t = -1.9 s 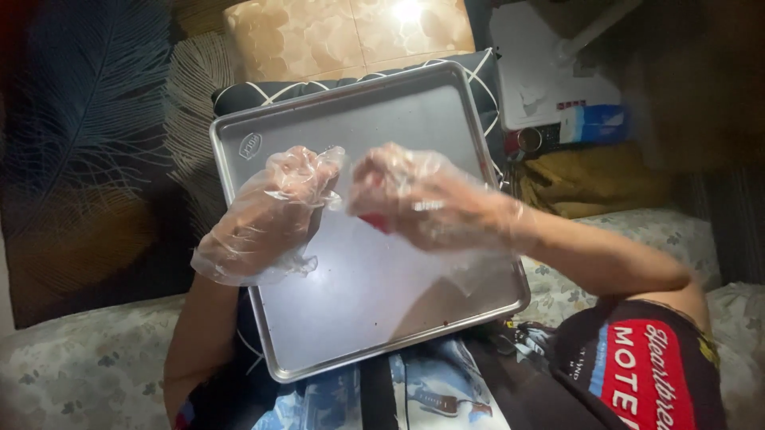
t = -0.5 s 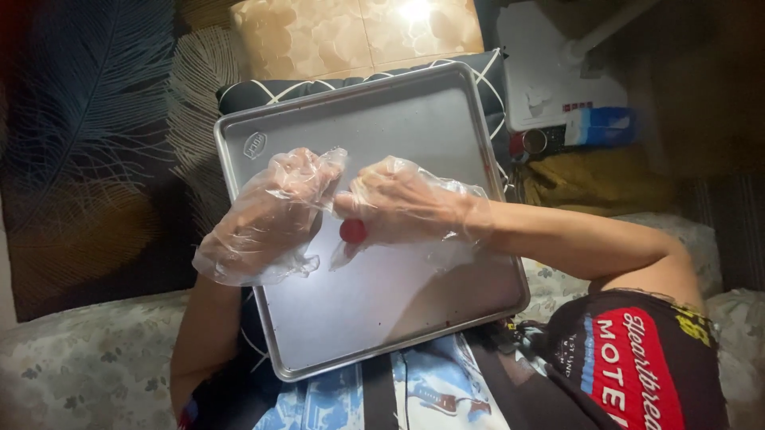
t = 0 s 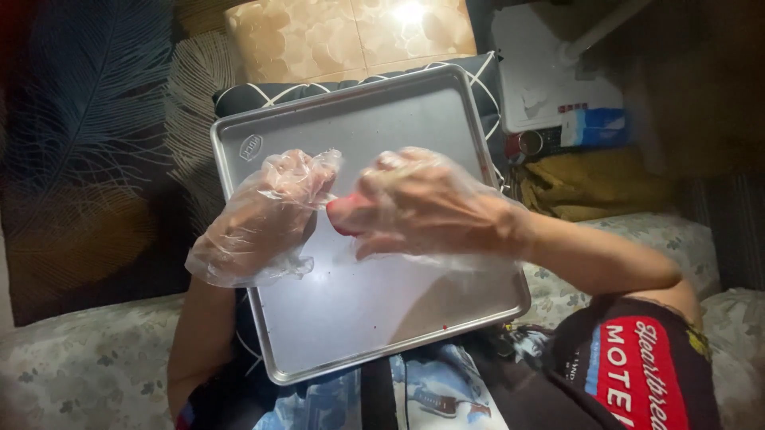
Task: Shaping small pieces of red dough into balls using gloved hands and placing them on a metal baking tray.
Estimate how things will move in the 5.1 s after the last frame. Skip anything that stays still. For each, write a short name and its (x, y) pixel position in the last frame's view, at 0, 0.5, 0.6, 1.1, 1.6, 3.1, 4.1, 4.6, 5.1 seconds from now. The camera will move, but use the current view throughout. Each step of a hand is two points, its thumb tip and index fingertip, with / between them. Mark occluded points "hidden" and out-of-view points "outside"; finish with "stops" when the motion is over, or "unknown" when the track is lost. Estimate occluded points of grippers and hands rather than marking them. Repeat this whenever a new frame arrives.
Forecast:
small piece of red dough: (342, 217) (364, 215) (368, 214) hidden hidden hidden (367, 222) (380, 224) (392, 226)
left hand: (307, 201)/(310, 183) (310, 199)/(316, 188) (310, 197)/(316, 188) (304, 190)/(313, 191) (290, 180)/(301, 174) (303, 177)/(308, 183) (356, 208)/(351, 180) (412, 233)/(416, 213) (416, 258)/(392, 219)
right hand: (358, 272)/(333, 218) (338, 250)/(355, 227) (346, 246)/(356, 232) (359, 248)/(361, 225) (367, 215)/(350, 204) (352, 255)/(371, 227) (386, 227)/(364, 205) (422, 174)/(417, 174) (420, 166)/(416, 169)

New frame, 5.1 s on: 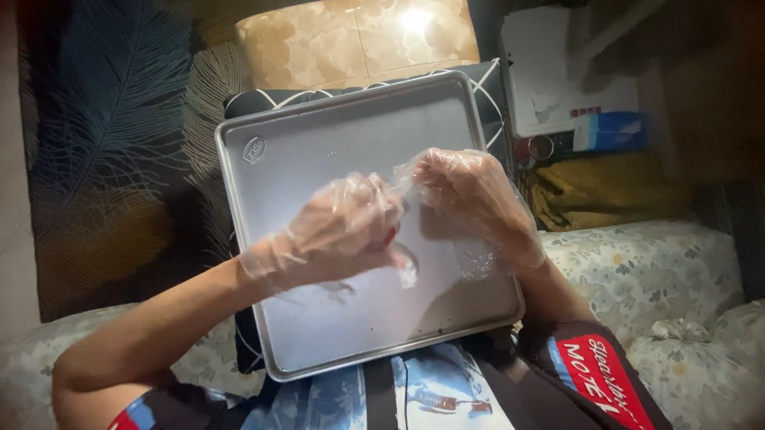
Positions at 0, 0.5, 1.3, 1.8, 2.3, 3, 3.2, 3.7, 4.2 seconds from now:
small piece of red dough: (388, 234) (413, 251) (398, 229) (389, 215) hidden hidden hidden (393, 235) (404, 228)
left hand: (412, 266)/(389, 227) (418, 257)/(406, 235) (403, 238)/(397, 221) (422, 246)/(395, 201) (411, 234)/(398, 221) (398, 267)/(404, 220) (392, 241)/(410, 220) (380, 227)/(404, 199) (394, 244)/(413, 209)
right hand: (416, 175)/(413, 178) (418, 178)/(413, 184) (418, 172)/(414, 172) (419, 177)/(414, 177) (421, 177)/(418, 184) (408, 179)/(405, 175) (407, 177)/(417, 189) (413, 178)/(419, 193) (405, 192)/(411, 181)

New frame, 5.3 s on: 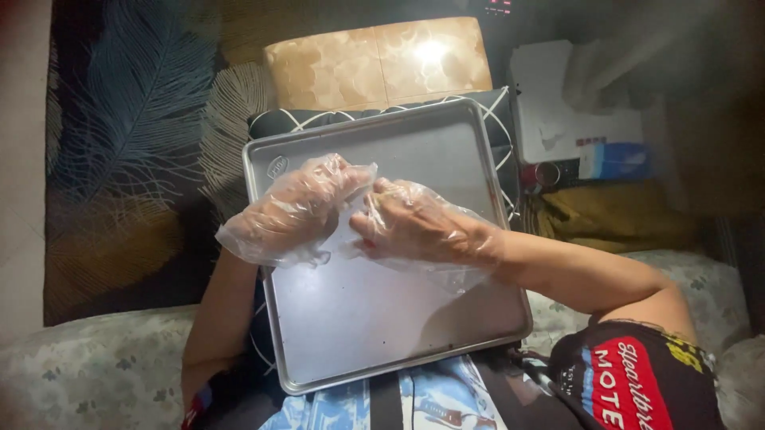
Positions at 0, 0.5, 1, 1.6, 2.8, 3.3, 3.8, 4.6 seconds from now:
small piece of red dough: hidden hidden hidden (398, 245) hidden (396, 218) hidden hidden
left hand: (338, 224)/(350, 168) (337, 228)/(356, 172) (334, 224)/(359, 171) (332, 220)/(366, 173) (341, 205)/(346, 181) (313, 160)/(307, 133) (292, 123)/(349, 125) (347, 188)/(364, 140)
right hand: (357, 252)/(375, 229) (387, 248)/(389, 242) (353, 233)/(346, 226) (373, 274)/(376, 246) (379, 274)/(367, 277) (389, 253)/(360, 213) (378, 285)/(383, 258) (378, 260)/(376, 238)

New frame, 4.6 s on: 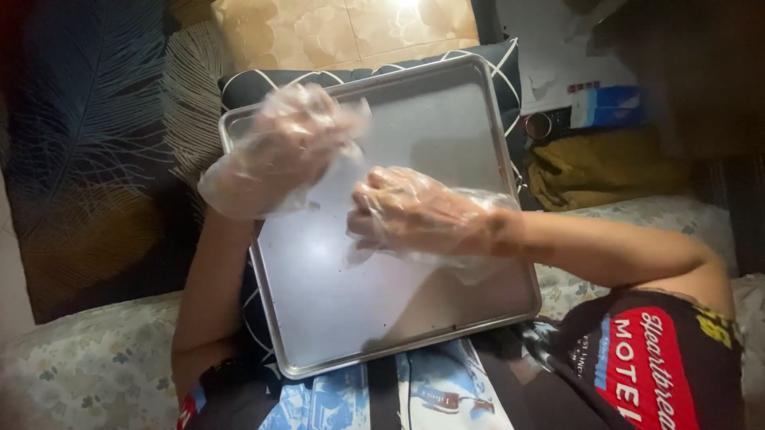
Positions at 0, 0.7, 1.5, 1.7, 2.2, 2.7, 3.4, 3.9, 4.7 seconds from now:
small piece of red dough: hidden hidden (377, 240) (382, 226) (396, 231) (410, 236) hidden hidden hidden
left hand: (324, 165)/(336, 110) (349, 161)/(342, 146) (338, 202)/(354, 144) (330, 215)/(357, 143) (325, 214)/(343, 158) (345, 200)/(358, 162) (358, 188)/(364, 167) (353, 175)/(351, 161) (347, 151)/(348, 138)
right hand: (361, 246)/(357, 223) (377, 260)/(386, 243) (361, 246)/(376, 226) (365, 274)/(360, 217) (357, 255)/(356, 236) (382, 259)/(394, 246) (362, 266)/(357, 225) (354, 281)/(347, 234) (353, 272)/(336, 237)

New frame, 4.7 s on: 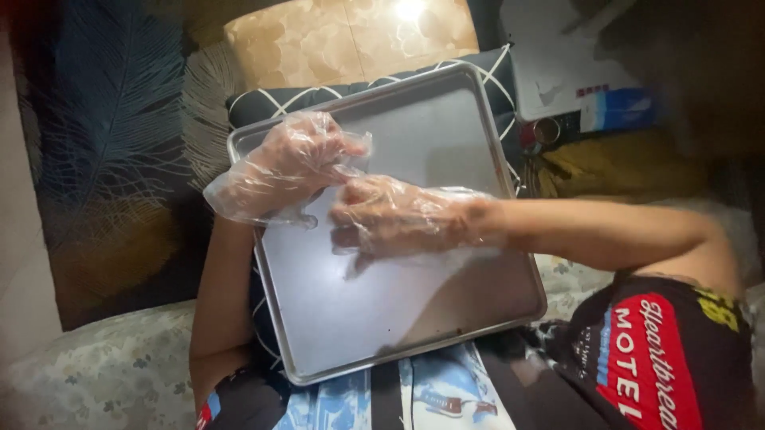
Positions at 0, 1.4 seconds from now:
left hand: (343, 158)/(345, 146) (309, 231)/(330, 139)
right hand: (352, 276)/(335, 242) (362, 300)/(369, 241)

